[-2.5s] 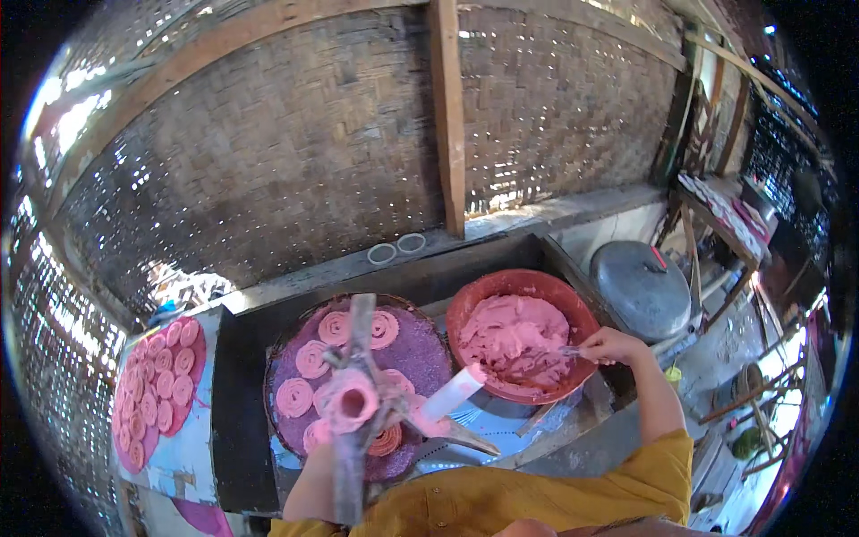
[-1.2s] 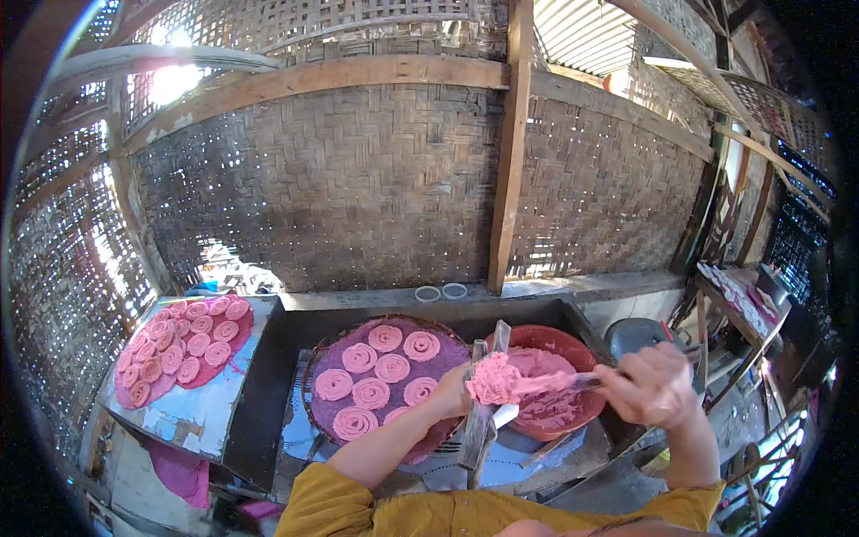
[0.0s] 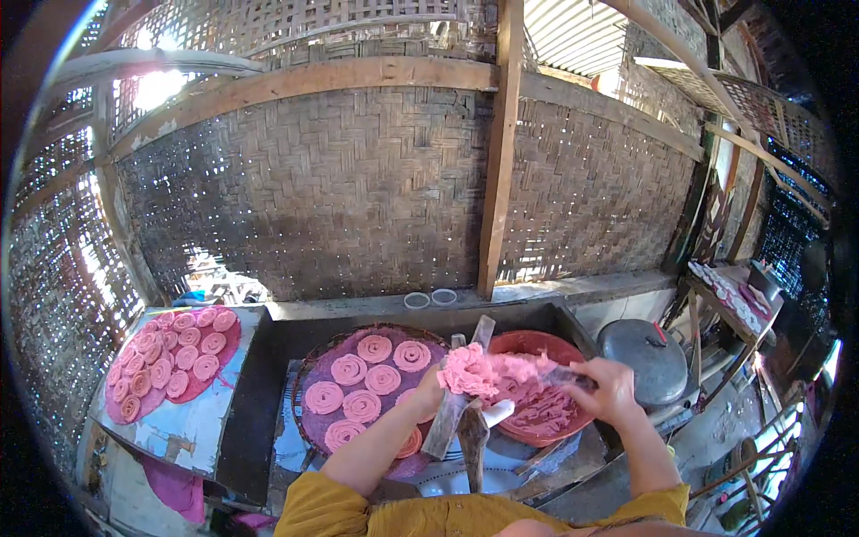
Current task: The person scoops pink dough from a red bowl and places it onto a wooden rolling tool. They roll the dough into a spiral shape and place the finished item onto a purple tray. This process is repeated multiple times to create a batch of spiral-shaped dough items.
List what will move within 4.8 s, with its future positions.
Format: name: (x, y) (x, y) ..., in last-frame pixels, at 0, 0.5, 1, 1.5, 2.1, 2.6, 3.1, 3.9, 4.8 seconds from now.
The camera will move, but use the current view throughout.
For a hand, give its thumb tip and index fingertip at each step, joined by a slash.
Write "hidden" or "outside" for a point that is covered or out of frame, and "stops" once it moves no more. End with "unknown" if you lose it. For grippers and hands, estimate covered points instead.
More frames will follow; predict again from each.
wooden dough press: (464, 389) (479, 398) (485, 409) (497, 390) (498, 389) (498, 390) (448, 374) (465, 408) (428, 412)
dough spatula: (553, 371) (563, 382) (587, 383) (539, 356) (546, 393) (545, 385) (569, 392) hidden hidden
left hand: (469, 369)/(480, 363) (485, 387)/(484, 371) (498, 410)/(492, 384) (484, 360)/(504, 355) (474, 352)/(492, 352) (496, 381)/(499, 365) (458, 368)/(460, 355) (434, 427)/(444, 385) (422, 437)/(417, 405)
right hand: (567, 390)/(579, 372) (587, 388)/(594, 376) (539, 407)/(531, 401) (555, 386)/(560, 374) (548, 402)/(556, 389) (548, 397)/(559, 386) (572, 400)/(582, 396) (503, 429)/(521, 349) (451, 456)/(455, 373)

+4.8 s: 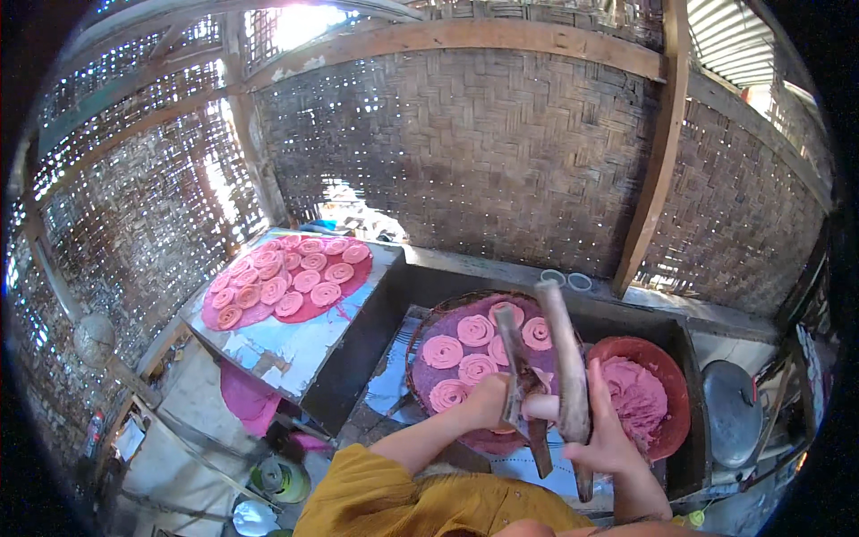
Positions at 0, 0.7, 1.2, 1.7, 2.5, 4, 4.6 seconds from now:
wooden dough press: (548, 397) (307, 391) (372, 395) (590, 390) (602, 377) (589, 366) (575, 356)
round woven bamboo tray: (483, 365) (498, 372) (506, 365) stops
purple mesh mat with dough spirals: (479, 361) (498, 375) (502, 368) (493, 371) stops
left hand: (529, 420)/(536, 386) (336, 387)/(370, 355) (418, 391)/(417, 351) (533, 314)/(595, 252) (568, 285)/(577, 286) (511, 274)/(535, 285) (493, 250)/(525, 257)
right hand: (556, 449)/(593, 367) (566, 431)/(573, 415) (503, 457)/(514, 439) (611, 463)/(566, 429) (631, 430)/(606, 413) (645, 460)/(622, 434) (616, 442)/(601, 419)

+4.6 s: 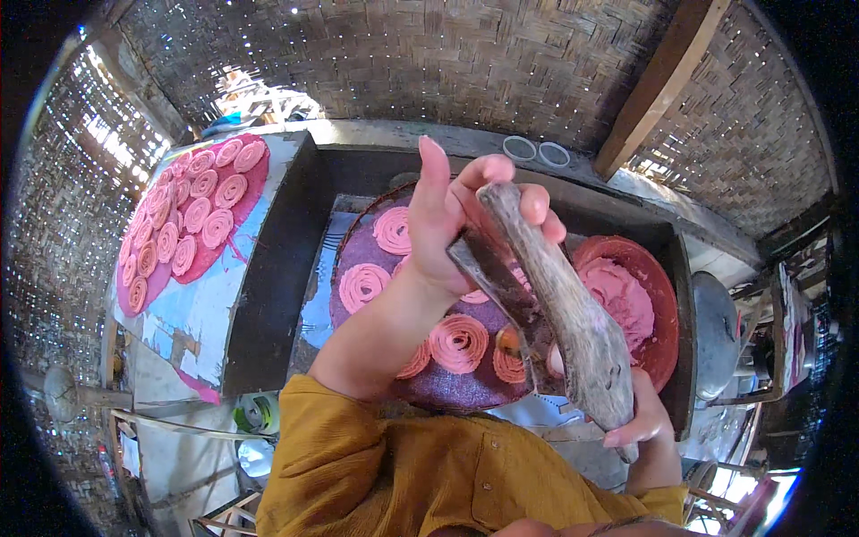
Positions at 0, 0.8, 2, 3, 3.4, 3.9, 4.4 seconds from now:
wooden dough press: (566, 329) (589, 316) (572, 432) (534, 402) stops
purple mesh mat with dough spirals: (443, 306) (443, 306) (443, 306) (446, 279) (460, 291) (287, 260) (186, 267)
left hand: (421, 143)/(487, 171) (485, 345)/(485, 332) (325, 280)/(313, 255) (344, 279)/(333, 256) (359, 296)/(361, 270) (187, 274)/(190, 242) (130, 284)/(122, 275)
right hand: (606, 446)/(589, 392) (602, 426)/(584, 361) (578, 483)/(589, 450) (551, 244)/(555, 249) (554, 231)/(554, 213) (409, 167)/(401, 141) (253, 186)/(246, 166)

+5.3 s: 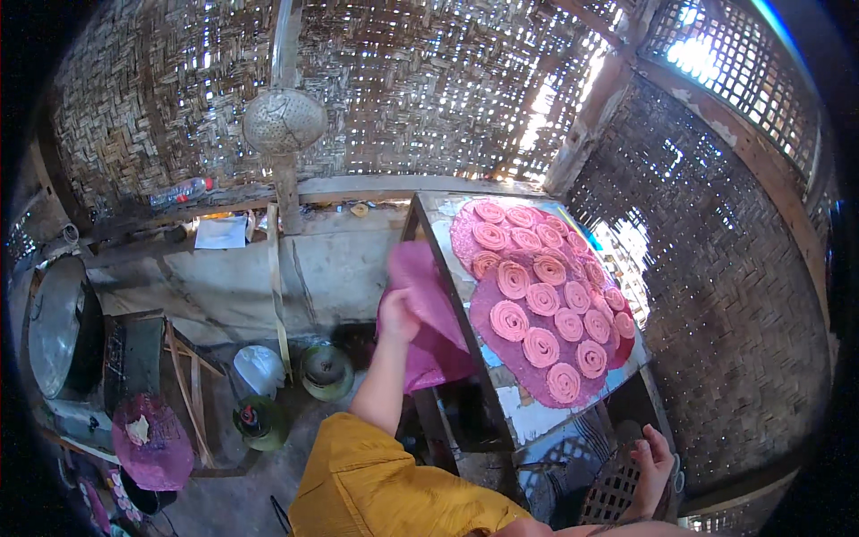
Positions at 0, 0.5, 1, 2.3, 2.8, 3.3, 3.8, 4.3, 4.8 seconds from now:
wooden dough press: outside outside outside outside outside outside outside (663, 535) (678, 532)
round woven bamboo tray: (624, 494) (624, 494) (624, 494) (619, 512) stops
pink-purple mesh mat: (427, 320) (423, 305) (642, 446) (626, 507) stops
left hand: (404, 290)/(414, 285) (417, 345)/(433, 325) (660, 501)/(668, 491) (579, 485)/(594, 437) (602, 462)/(611, 436) (707, 476)/(713, 506) (686, 451)/(698, 463) (674, 444)/(695, 454) (688, 437)/(717, 448)
right hand: (643, 446)/(649, 430) (571, 499)/(607, 451) (634, 521)/(674, 508) outside outside outside outside outside outside

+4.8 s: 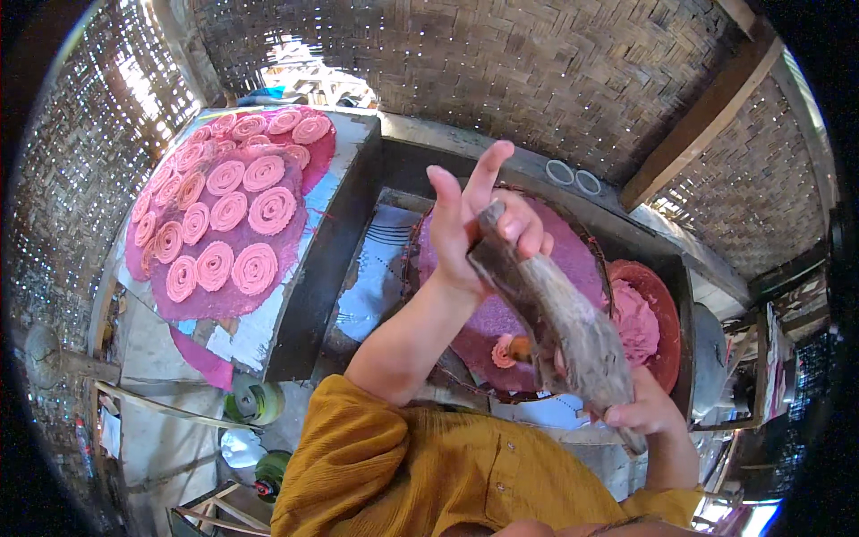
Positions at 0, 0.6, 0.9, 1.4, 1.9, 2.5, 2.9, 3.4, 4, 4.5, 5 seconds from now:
wooden dough press: (570, 333) (575, 353) (592, 351) (568, 313) (543, 307) (583, 306) (598, 310) (543, 290) (514, 277) (512, 271) (522, 272)
left hand: (423, 179)/(511, 143) (414, 191)/(508, 159) (466, 187)/(546, 166) (522, 271)/(525, 276) (487, 293)/(484, 290) (481, 332)/(479, 331) (477, 344)/(478, 332) (420, 116)/(503, 112) (390, 160)/(437, 145) (353, 139)/(411, 120) (333, 124)/(398, 108)
right hand: (610, 420)/(594, 390) (608, 442)/(602, 412) (617, 434)/(616, 402) (580, 391)/(585, 358) (557, 381)/(555, 352) (587, 389)/(576, 360) (609, 386)/(586, 370) (587, 322)/(548, 350) (551, 303)/(550, 332) (556, 325)/(560, 338) (562, 335)/(567, 332)

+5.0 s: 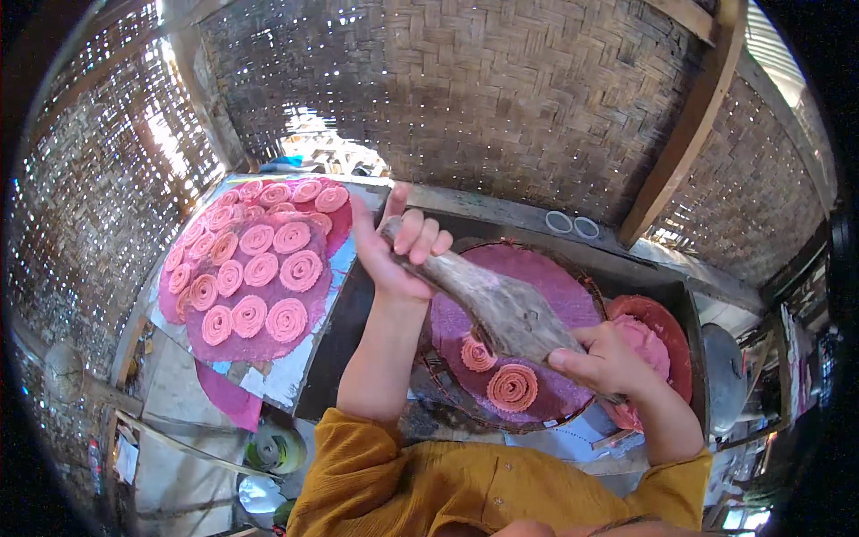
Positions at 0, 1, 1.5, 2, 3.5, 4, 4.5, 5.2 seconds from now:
wooden dough press: (510, 311) (514, 303) (484, 296) (470, 282) (561, 302) (584, 318) (609, 335) (614, 341)
left hand: (353, 202)/(401, 189) (392, 188)/(431, 191) (353, 177)/(391, 179) (392, 239)/(424, 236) (464, 375)/(463, 368) (463, 371)/(457, 356) (452, 365)/(454, 358) (594, 367)/(598, 334)
right hand: (553, 362)/(561, 362) (547, 349)/(565, 346) (515, 341)/(531, 339) (504, 334)/(514, 335) (579, 359)/(568, 353) (599, 376)/(584, 375) (620, 392)/(600, 392) (624, 418)/(605, 400)

